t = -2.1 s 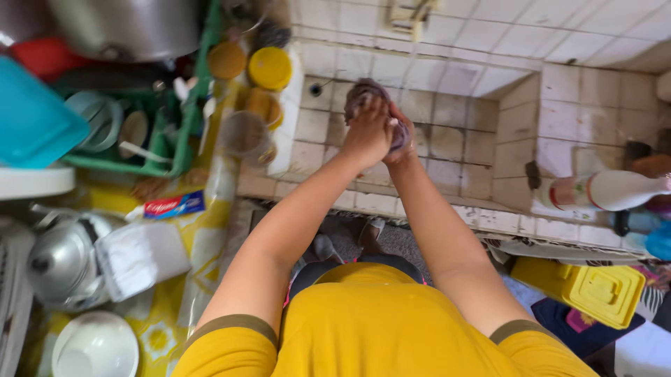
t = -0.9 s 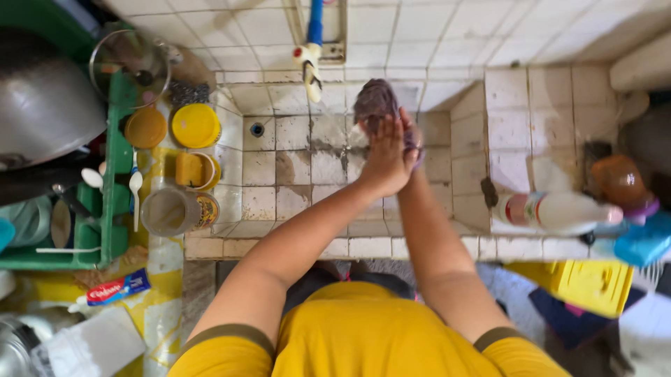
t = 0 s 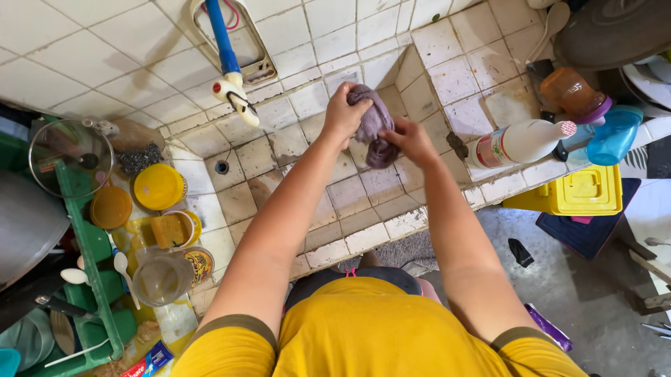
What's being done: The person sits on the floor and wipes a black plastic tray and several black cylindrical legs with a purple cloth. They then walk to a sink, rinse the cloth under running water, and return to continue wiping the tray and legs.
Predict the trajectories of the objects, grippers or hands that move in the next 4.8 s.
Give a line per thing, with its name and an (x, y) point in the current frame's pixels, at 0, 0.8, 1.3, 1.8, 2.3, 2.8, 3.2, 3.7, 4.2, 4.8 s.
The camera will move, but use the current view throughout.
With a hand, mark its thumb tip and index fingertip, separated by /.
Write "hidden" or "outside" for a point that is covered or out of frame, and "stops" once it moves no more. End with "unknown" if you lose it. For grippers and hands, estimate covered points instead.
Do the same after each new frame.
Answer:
purple cloth: (374, 126) (361, 96) (376, 121) (338, 121) (275, 142) (269, 134) (277, 137) (295, 125) (285, 149) (286, 141)
left hand: (372, 98)/(365, 89) (349, 84)/(367, 97) (382, 115)/(370, 106) (327, 96)/(328, 109) (252, 121)/(267, 123) (253, 137)/(267, 143) (257, 117)/(286, 116) (287, 97)/(281, 110) (273, 126)/(282, 125) (269, 105)/(289, 111)
right hand: (381, 131)/(381, 126) (342, 101)/(355, 113) (401, 107)/(375, 116) (369, 104)/(359, 115) (270, 107)/(267, 121) (268, 123)/(270, 115) (270, 108)/(274, 110) (309, 118)/(302, 127) (280, 114)/(263, 115) (294, 118)/(282, 122)

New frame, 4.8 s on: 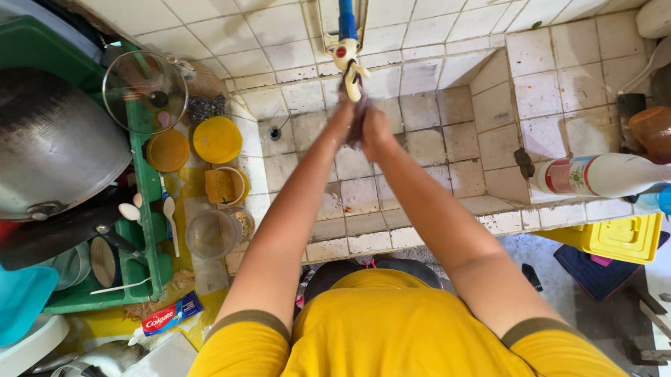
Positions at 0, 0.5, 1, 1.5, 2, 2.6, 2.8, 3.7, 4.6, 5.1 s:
purple cloth: (356, 121) (363, 107) (341, 116) (374, 92) (351, 120) (365, 114) (375, 108) (359, 122) (356, 139) (369, 123)
left hand: (355, 81)/(366, 91) (349, 74)/(352, 75) (320, 112)/(324, 109) (377, 96)/(372, 81) (334, 90)/(355, 89) (361, 101)/(368, 105) (380, 106)/(372, 94) (347, 92)/(364, 100) (338, 107)/(337, 117) (370, 90)/(373, 98)
right hand: (371, 99)/(356, 100) (376, 95)/(351, 89) (347, 82)/(336, 89) (387, 83)/(387, 78) (350, 95)/(347, 95) (382, 74)/(377, 72) (399, 84)/(392, 92) (365, 69)/(363, 83) (353, 112)/(353, 109) (388, 112)/(379, 111)

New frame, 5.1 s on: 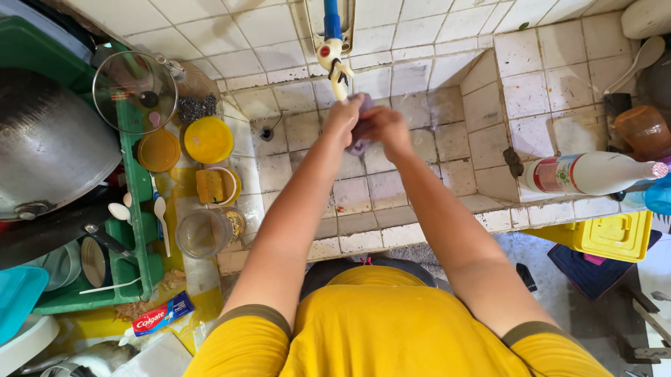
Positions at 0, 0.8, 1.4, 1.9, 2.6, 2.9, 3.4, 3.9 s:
purple cloth: (360, 124) (345, 133) (358, 119) (355, 117) (337, 115) (369, 115) (346, 122) (358, 109)
left hand: (360, 91)/(363, 99) (340, 108)/(347, 117) (354, 95)/(361, 110) (352, 102)/(355, 93) (354, 134)/(334, 108) (369, 127)/(367, 101) (338, 93)/(344, 87) (365, 78)/(358, 83)
right hand: (377, 112)/(369, 111) (339, 88)/(338, 87) (369, 77)/(375, 84) (364, 112)/(344, 119) (341, 86)/(335, 96) (389, 109)/(377, 112) (368, 93)/(344, 106) (336, 131)/(343, 132)

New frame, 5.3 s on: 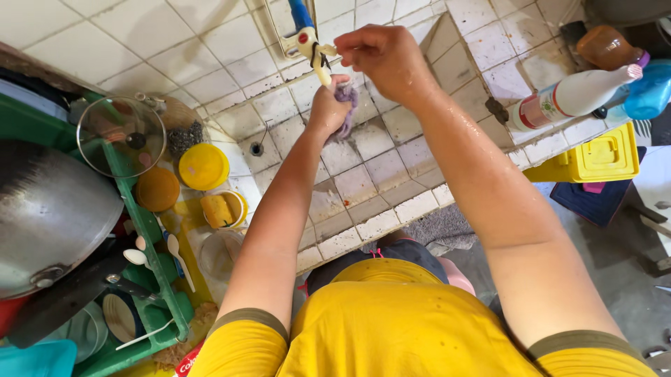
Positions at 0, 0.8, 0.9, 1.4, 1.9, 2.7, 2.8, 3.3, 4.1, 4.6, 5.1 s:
purple cloth: (345, 107) (399, 128) (403, 121) (447, 93) (487, 89) (503, 46) (497, 48) (478, 73) (467, 91) (461, 100) outside
left hand: (347, 106)/(347, 85) (408, 96)/(394, 100) (402, 82)/(395, 90) (453, 66)/(438, 61) (492, 62)/(503, 54) outside/(511, 21) (517, 3)/(506, 25) (505, 39)/(507, 18) (375, 45)/(375, 59) (493, 77)/(469, 45) outside
right hand: (351, 57)/(344, 46) (398, 108)/(381, 113) (416, 98)/(398, 101) (472, 64)/(441, 80) (513, 56)/(461, 71) (478, 69)/(478, 63) (469, 73)/(469, 68) (461, 100)/(456, 100) (362, 108)/(368, 101) (428, 126)/(434, 118) outside

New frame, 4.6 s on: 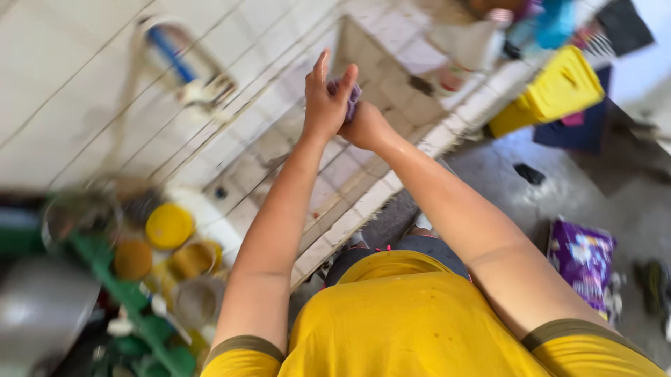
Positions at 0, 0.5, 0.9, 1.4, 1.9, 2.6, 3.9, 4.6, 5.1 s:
purple cloth: (348, 98) outside outside outside outside outside outside outside outside
left hand: (352, 74)/(327, 52) outside outside outside outside outside outside outside outside
right hand: (336, 129)/(341, 119) outside outside outside outside outside outside outside outside

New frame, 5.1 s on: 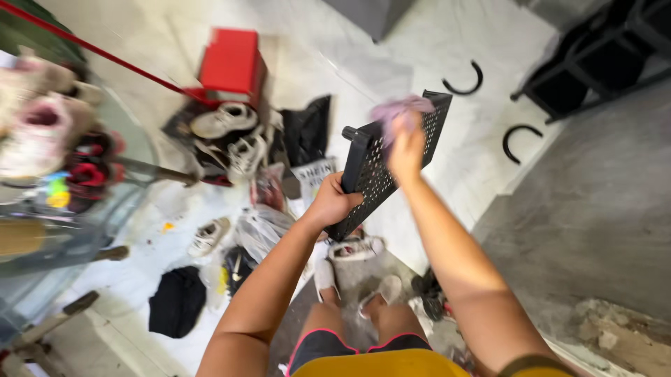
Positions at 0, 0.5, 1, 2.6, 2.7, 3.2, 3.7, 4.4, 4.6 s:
purple cloth: (399, 117) (350, 107) outside outside outside outside outside (209, 38) (199, 100)
black perforated plastic tray: (388, 159) (320, 156) outside outside outside outside (195, 25) (179, 86) (176, 93)
left hand: (360, 199)/(364, 191) (319, 180)/(319, 175) (425, 28)/(433, 14) outside outside outside (262, 56)/(234, 61) (264, 99)/(236, 112) (268, 118)/(235, 120)
right hand: (400, 122)/(387, 113) (360, 88)/(365, 66) outside outside outside outside outside (226, 21)/(216, 42) (207, 81)/(193, 105)

